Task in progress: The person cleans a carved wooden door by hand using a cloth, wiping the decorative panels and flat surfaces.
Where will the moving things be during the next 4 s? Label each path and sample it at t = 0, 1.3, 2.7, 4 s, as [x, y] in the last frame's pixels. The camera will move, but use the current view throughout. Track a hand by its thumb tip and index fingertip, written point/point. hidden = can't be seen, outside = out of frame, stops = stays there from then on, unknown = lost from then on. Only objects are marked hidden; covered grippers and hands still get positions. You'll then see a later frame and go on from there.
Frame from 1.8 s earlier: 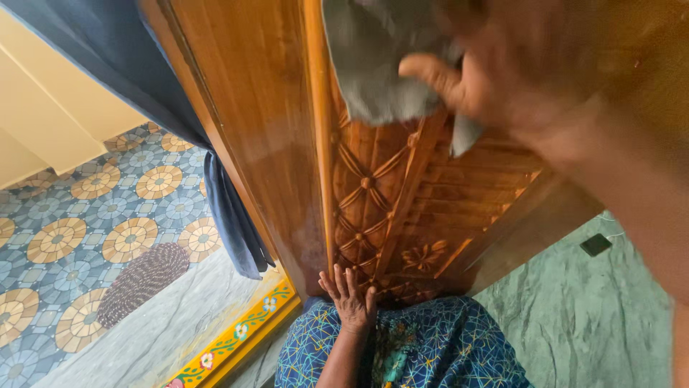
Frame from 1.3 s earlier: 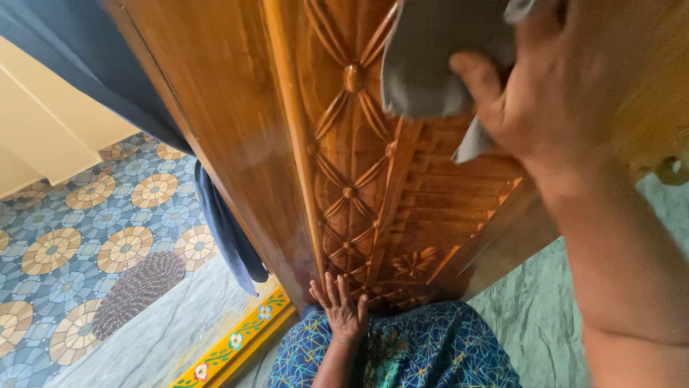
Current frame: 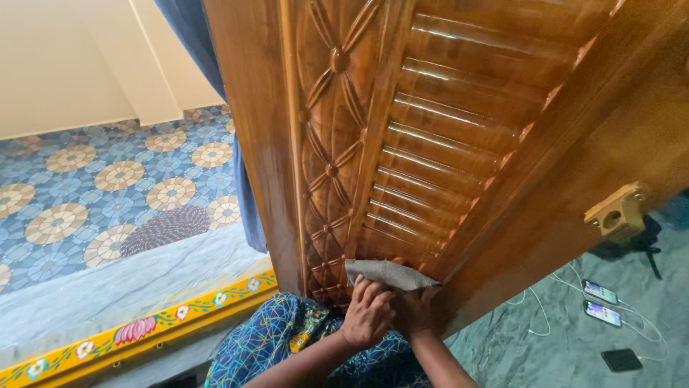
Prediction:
grey cleaning cloth: [390, 277] [384, 80] [348, 232] [318, 215]
left hand: [393, 314]/[393, 291] [435, 60]/[398, 11] [376, 248]/[367, 231] [351, 221]/[331, 207]

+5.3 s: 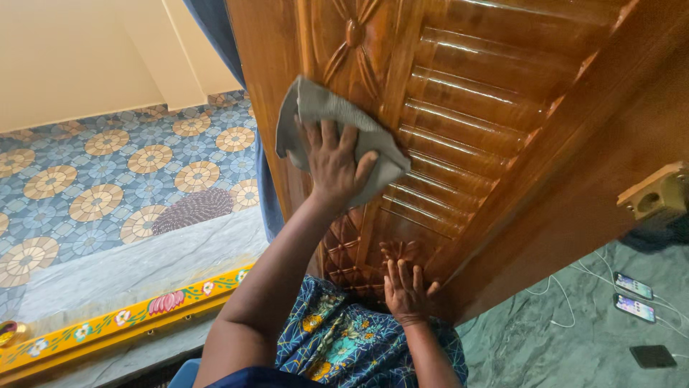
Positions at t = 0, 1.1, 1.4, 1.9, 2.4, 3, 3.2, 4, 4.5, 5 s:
grey cleaning cloth: [336, 140] [369, 201] [359, 227] [361, 251] [384, 164] [489, 120] [479, 179] [424, 253] [502, 201] [618, 130]
left hand: [376, 153]/[352, 120] [403, 216]/[389, 193] [389, 239]/[382, 220] [382, 269]/[380, 256] [421, 178]/[404, 138] [541, 146]/[536, 90] [522, 205]/[523, 168] [407, 282]/[420, 255] [375, 291]/[381, 265] [372, 289]/[381, 267]
right hand: [385, 278]/[391, 261] [385, 288]/[391, 272] [384, 285]/[391, 271] [384, 287]/[392, 274] [384, 282]/[389, 264] [385, 285]/[391, 271] [390, 291]/[397, 279] [413, 265]/[457, 251] [479, 181]/[588, 159] [629, 123]/outside

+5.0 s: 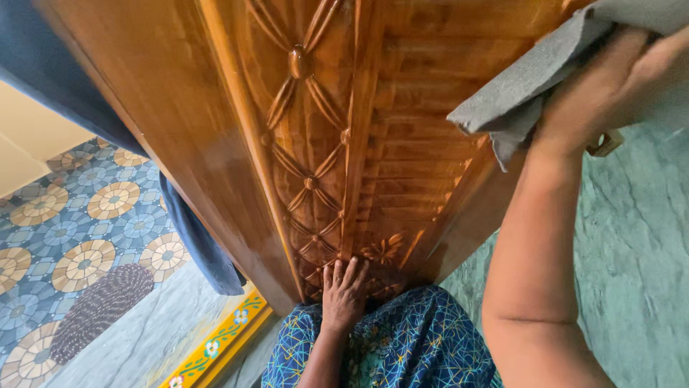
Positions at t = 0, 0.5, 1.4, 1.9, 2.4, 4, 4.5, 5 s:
grey cleaning cloth: [560, 70] [517, 173] [474, 171] [460, 130] [443, 77] [379, 209] hidden hidden
right hand: [573, 63]/[677, 30] [478, 169]/[537, 125] [418, 187]/[440, 135] unknown

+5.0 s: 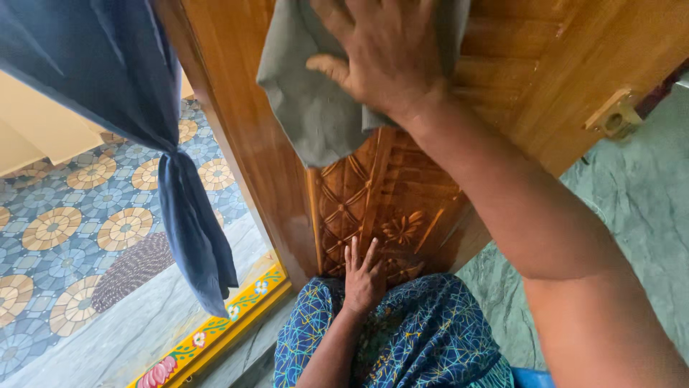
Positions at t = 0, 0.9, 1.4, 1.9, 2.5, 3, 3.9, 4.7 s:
grey cleaning cloth: hidden [398, 201] [407, 213] [433, 138] [513, 39] [433, 181] [375, 233] [368, 54]
left hand: [383, 270]/[385, 256] [407, 228]/[389, 201] [428, 228]/[418, 206] [474, 145]/[450, 132] [580, 32]/outside [468, 186]/[460, 174] [399, 240]/[394, 225] [409, 31]/outside

